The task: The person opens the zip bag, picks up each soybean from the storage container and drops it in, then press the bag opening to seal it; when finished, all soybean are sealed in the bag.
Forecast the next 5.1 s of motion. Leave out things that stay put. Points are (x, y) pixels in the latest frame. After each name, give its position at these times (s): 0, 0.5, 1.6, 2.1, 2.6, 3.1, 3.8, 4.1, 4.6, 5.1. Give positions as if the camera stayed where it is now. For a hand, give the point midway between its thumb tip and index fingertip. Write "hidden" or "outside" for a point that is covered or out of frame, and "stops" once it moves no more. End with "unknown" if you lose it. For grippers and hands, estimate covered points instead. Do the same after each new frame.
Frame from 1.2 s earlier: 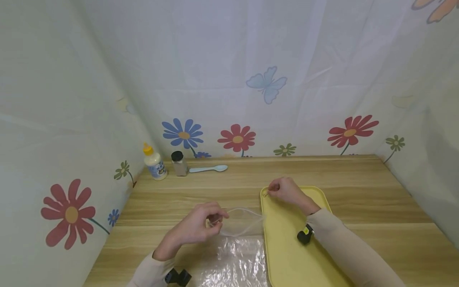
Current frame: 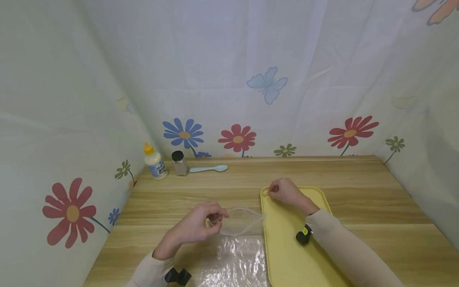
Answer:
soybean: (269, 192) (270, 189) (267, 190) (264, 193) (261, 200) (253, 210) hidden hidden hidden hidden
right hand: (264, 192) (266, 189) (261, 190) (259, 194) (256, 200) (250, 211) (248, 210) (250, 208) (255, 202) (259, 191)

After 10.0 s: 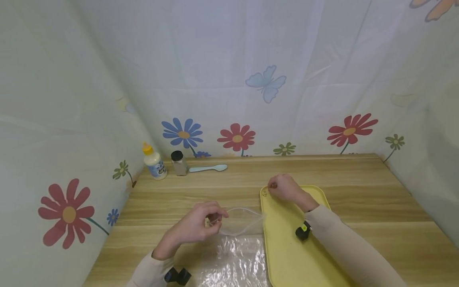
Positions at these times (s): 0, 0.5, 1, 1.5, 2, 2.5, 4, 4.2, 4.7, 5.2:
soybean: (268, 188) (269, 187) (268, 186) (267, 185) (264, 186) (259, 189) (246, 203) (245, 205) hidden hidden
right hand: (264, 187) (264, 187) (264, 185) (262, 185) (259, 187) (254, 191) (244, 204) (243, 205) (240, 206) (244, 202)

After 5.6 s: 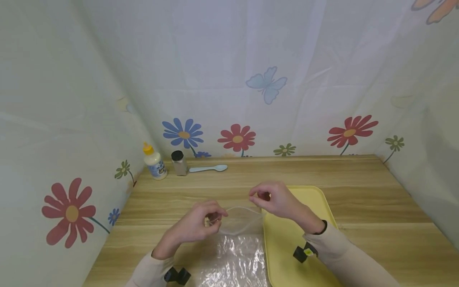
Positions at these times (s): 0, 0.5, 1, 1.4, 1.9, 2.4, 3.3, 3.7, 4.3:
right hand: (246, 198) (250, 192) (254, 190) (256, 188) stops

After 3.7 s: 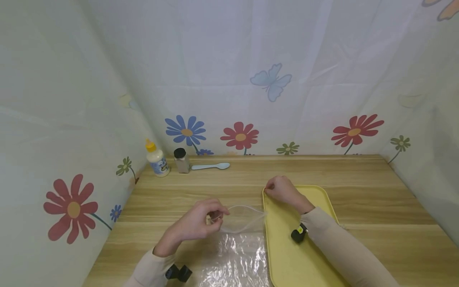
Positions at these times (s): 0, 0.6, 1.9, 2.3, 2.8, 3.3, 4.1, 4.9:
soybean: (265, 191) (267, 188) (267, 187) (264, 189) (260, 194) (256, 200) hidden hidden
right hand: (260, 189) (262, 187) (262, 187) (260, 189) (256, 195) (252, 201) (247, 204) (252, 198)

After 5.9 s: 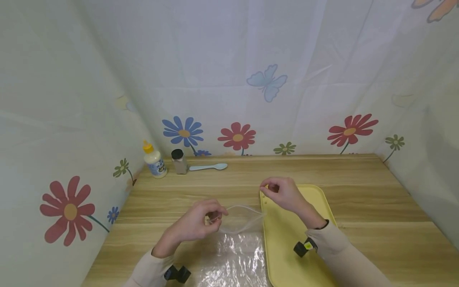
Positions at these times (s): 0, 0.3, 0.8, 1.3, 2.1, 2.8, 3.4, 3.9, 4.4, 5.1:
right hand: (256, 189) (259, 186) (264, 184) (268, 185) (271, 188) (271, 189) (271, 189) (269, 188) (267, 187) (264, 188)

